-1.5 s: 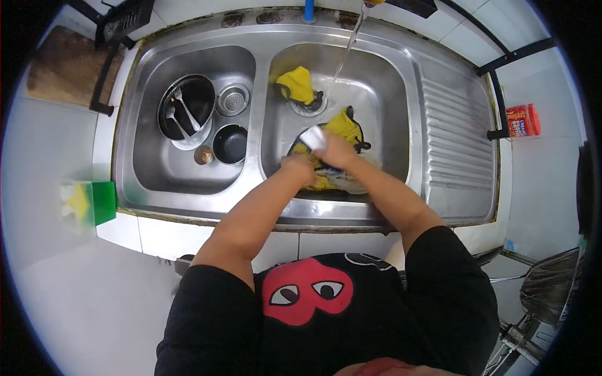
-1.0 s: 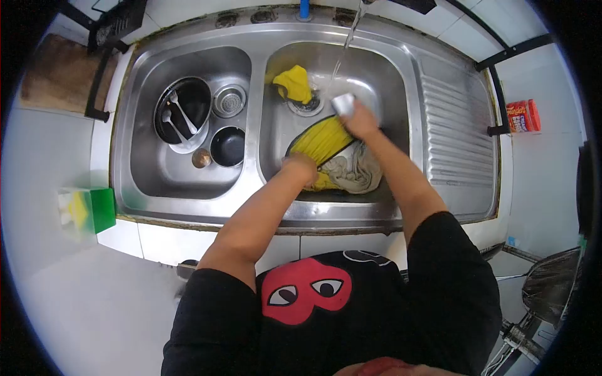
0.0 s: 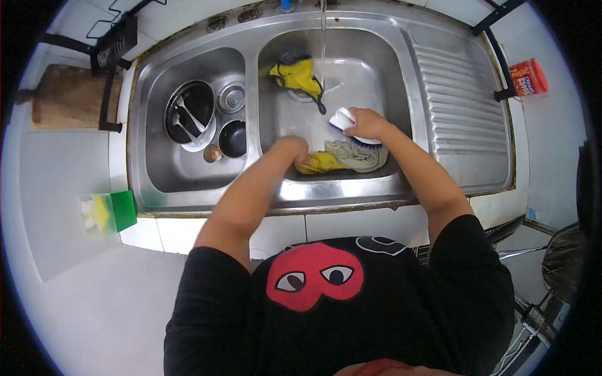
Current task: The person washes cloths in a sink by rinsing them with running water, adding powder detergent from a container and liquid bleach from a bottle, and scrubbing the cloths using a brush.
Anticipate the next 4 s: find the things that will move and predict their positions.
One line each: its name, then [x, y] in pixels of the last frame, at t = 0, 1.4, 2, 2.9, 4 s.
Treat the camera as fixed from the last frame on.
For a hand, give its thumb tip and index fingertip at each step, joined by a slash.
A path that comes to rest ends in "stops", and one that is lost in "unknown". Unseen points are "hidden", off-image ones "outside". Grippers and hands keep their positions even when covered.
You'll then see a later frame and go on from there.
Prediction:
white scrub brush with blue bristles: [353, 127] [320, 116] [322, 95] [368, 104] [356, 86]
yellow cloth with dark trim: [320, 163] [337, 92] [329, 105] [328, 117] [321, 116]
left hand: [312, 155]/[298, 144] [303, 162]/[309, 144] [299, 172]/[302, 152] [317, 134]/[320, 120] [302, 168]/[304, 154]
right hand: [349, 139]/[353, 121] [316, 126]/[322, 109] [319, 106]/[323, 91] [361, 113]/[370, 101] [348, 96]/[358, 83]

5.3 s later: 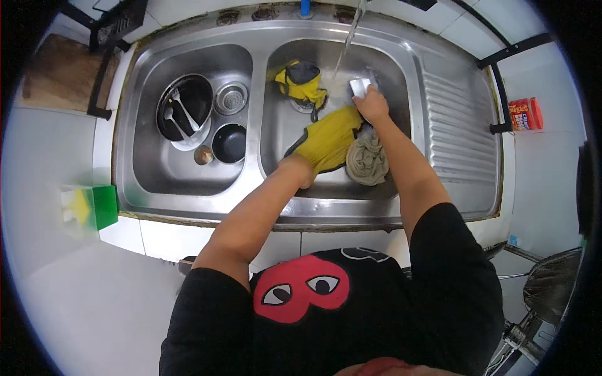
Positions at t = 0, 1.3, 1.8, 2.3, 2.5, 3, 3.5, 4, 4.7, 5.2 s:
white scrub brush with blue bristles: [363, 94] [370, 159] stops
red-labelled peanut butter jar: [522, 115] [522, 115] [522, 115] [522, 115] [522, 115] [522, 115] [520, 115] [518, 121] [476, 158] [440, 167]
red jar lid: [537, 113] [537, 113] [537, 113] [537, 113] [537, 113] [537, 113] [538, 111] [537, 119] [506, 159] [484, 183]
left hand: [302, 180]/[302, 173] [307, 124]/[302, 123] [361, 29]/[370, 31] [304, 131]/[300, 127] [303, 144]/[301, 139] [303, 148]/[298, 144] [306, 160]/[301, 150] [304, 159]/[301, 151] [404, 171]/[421, 139] [469, 208]/[501, 180]
right hand: [353, 100]/[366, 95] [349, 62]/[343, 67] [420, 9]/outside outside outside outside [535, 109]/[548, 123] [531, 111]/[541, 124] [495, 168]/[517, 176] [464, 207]/[479, 191]

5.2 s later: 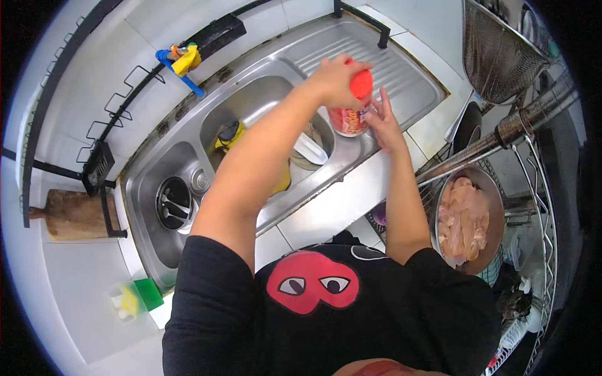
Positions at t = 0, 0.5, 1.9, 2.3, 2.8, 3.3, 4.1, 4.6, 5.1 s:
red-labelled peanut butter jar: [350, 108] [324, 89] [351, 88] [348, 91] [339, 90] [287, 98] [308, 90] [291, 93] [273, 87]
red jar lid: [358, 82] [289, 55] hidden hidden hidden [338, 120] stops
yellow cloth with dark trim: [229, 134] [229, 134] [240, 135] [238, 133] [249, 119] [264, 144] stops
left hand: [360, 106]/[366, 65] [306, 69]/[297, 37] [236, 138]/[234, 130] [227, 107]/[224, 110] [223, 119]/[220, 112] [243, 166]/[245, 164] [242, 165]/[242, 160] stops
right hand: [366, 111]/[383, 91] [366, 98]/[338, 87] [381, 96]/[340, 91] [375, 94]/[338, 91] [369, 93]/[341, 89] [310, 95]/[312, 80] [329, 90]/[340, 71] [311, 89]/[320, 70] [292, 85]/[303, 66]

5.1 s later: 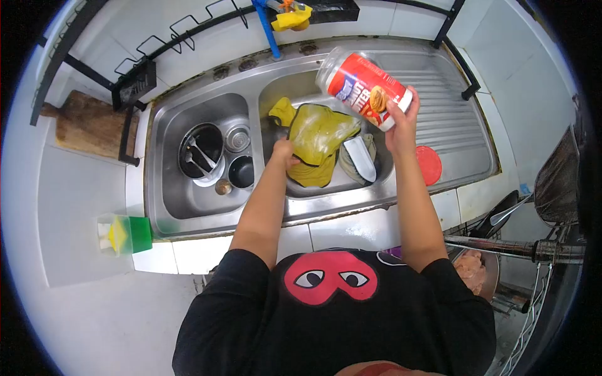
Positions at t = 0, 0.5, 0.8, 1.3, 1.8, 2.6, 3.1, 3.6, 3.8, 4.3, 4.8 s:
red-labelled peanut butter jar: [365, 89] [393, 108] [397, 108] [401, 106] [379, 114] [382, 122] [369, 117] [390, 125] [376, 116] [403, 120] [412, 122]
yellow cloth with dark trim: [282, 112] [282, 112] [285, 111] [298, 116] [319, 148] [311, 146] [311, 147] [313, 146] [318, 149] [333, 137] [353, 104]
yellow cloth with dark trim: [321, 133] [339, 127] [360, 135] stops
left hand: [292, 142]/[292, 137] [322, 118]/[322, 108] [294, 121]/[293, 117] [293, 98]/[289, 97] [293, 153]/[296, 143] [280, 142]/[272, 127] [280, 138]/[270, 124] [281, 135]/[273, 122] [286, 133]/[278, 120] [327, 153]/[325, 120] [332, 106]/[325, 91]
right hand: [393, 102]/[406, 88] [421, 126]/[430, 112] [423, 124]/[435, 112] [430, 125]/[436, 113] [410, 133]/[424, 112] [409, 137]/[426, 112] [396, 132]/[414, 107] [420, 144]/[432, 116] [408, 137]/[424, 109] [436, 141]/[437, 123] [448, 147]/[440, 127]

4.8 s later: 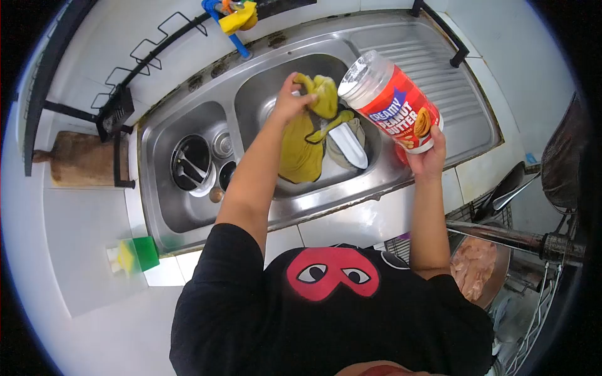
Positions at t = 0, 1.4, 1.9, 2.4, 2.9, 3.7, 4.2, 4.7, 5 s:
white scrub brush with blue bristles: [348, 146] [348, 146] [348, 146] [348, 146] [348, 146] [342, 164] [298, 147] [302, 152] [291, 182]
red-labelled peanut butter jar: [391, 102] [358, 88] [355, 84] [339, 81] [360, 77] [383, 77] [403, 111] [392, 89] [390, 83]
yellow cloth with dark trim: [321, 95] [326, 111] stops
yellow cloth with dark trim: [300, 152] [289, 127] [295, 130] [296, 130] [283, 91] [288, 109] stops
beige cloth: [340, 149] [340, 149] [340, 149] [340, 149] [340, 149] [340, 149] [349, 143] [335, 117] [335, 117]
left hand: [309, 96]/[300, 82] [271, 97]/[273, 97] [281, 94]/[281, 95] [278, 95]/[280, 98] [250, 74]/[250, 71] [329, 168]/[331, 157] [340, 151]/[337, 144] [301, 142]/[298, 134] [291, 173]/[287, 168]
right hand: [436, 127]/[426, 103] [396, 108]/[407, 83] [391, 102]/[412, 74] [372, 99]/[397, 65] [397, 94]/[414, 73] [419, 95]/[426, 82] [435, 130]/[451, 110] [419, 112]/[444, 94] [415, 105]/[440, 85]

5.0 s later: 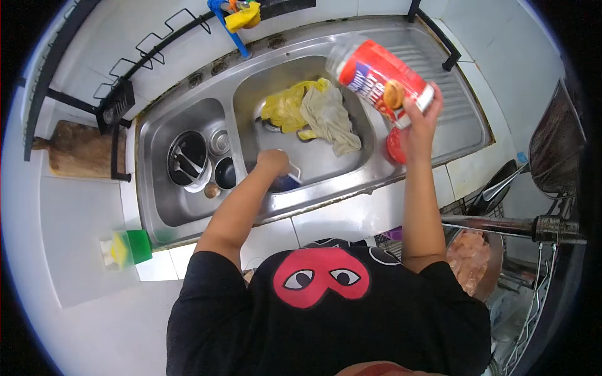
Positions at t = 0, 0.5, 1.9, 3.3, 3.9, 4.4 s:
red-labelled peanut butter jar: [381, 80] [372, 83] [443, 103] [328, 111] [466, 60] [503, 91]
red jar lid: [398, 146] [398, 146] [394, 129] [275, 84] [481, 32] [514, 74]
left hand: [285, 169]/[281, 164] [284, 168]/[280, 164] [404, 142]/[399, 112] [280, 89]/[280, 72] [299, 119]/[293, 95] [261, 175]/[262, 162]
right hand: [405, 100]/[429, 83] [397, 102]/[420, 80] [466, 139]/[432, 111] [364, 139]/[375, 101] [476, 91]/[470, 83] [484, 93]/[508, 116]

